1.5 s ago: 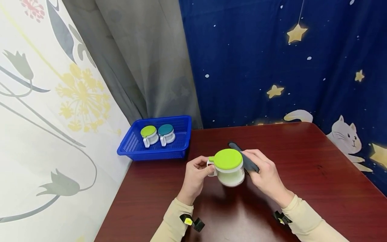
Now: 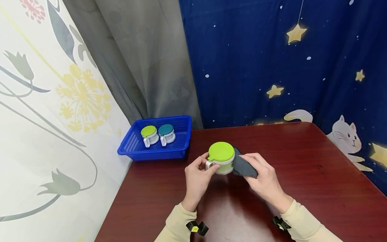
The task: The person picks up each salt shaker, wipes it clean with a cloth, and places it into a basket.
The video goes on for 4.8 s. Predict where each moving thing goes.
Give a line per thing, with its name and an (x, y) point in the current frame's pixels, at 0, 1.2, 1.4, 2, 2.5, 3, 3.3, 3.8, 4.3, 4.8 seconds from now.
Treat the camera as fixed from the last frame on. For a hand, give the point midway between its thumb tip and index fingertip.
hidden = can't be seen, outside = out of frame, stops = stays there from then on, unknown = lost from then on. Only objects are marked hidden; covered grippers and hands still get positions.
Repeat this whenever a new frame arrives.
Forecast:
green-lidded salt shaker: (222, 158) (218, 159) (222, 160) (226, 162) (217, 161) (223, 163) (227, 165) (225, 165) (224, 173) (231, 168)
dark gray cloth: (244, 166) (234, 153) (239, 150) (243, 149) (231, 155) (236, 152) (242, 148) (236, 153) (230, 156) (240, 149)
left hand: (212, 167) (214, 170) (216, 171) (217, 171) (216, 172) (218, 173) (220, 174) (220, 174) (222, 174) (222, 177)
right hand: (238, 165) (230, 164) (234, 159) (238, 156) (229, 166) (234, 160) (239, 156) (235, 162) (228, 166) (240, 157)

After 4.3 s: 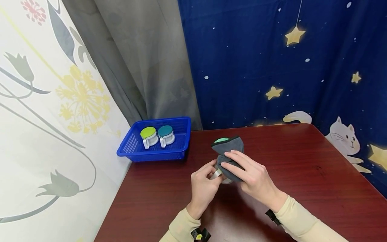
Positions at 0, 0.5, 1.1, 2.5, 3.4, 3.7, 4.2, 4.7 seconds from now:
green-lidded salt shaker: (223, 175) (230, 170) (229, 173) (233, 172) (223, 160) (215, 151) (200, 140) (181, 132)
dark gray cloth: (229, 157) (239, 151) (234, 155) (242, 152) (243, 157) (252, 156) (256, 159) (257, 162)
left hand: (221, 175) (221, 178) (222, 179) (224, 180) (215, 163) (205, 154) (189, 142) (171, 136)
right hand: (227, 168) (238, 159) (234, 162) (238, 159) (244, 165) (253, 165) (257, 166) (258, 168)

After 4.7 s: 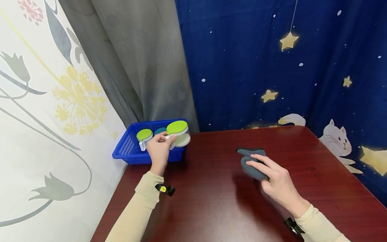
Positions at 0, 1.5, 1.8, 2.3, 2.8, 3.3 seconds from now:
green-lidded salt shaker: (178, 134) (173, 143) stops
dark gray cloth: (254, 163) (255, 165) (255, 166) (258, 166) (264, 167) (276, 162)
left hand: (169, 138) (166, 143) (166, 144) (165, 147) (164, 148) (168, 144)
right hand: (255, 169) (255, 170) (255, 171) (258, 172) (264, 171) (275, 166)

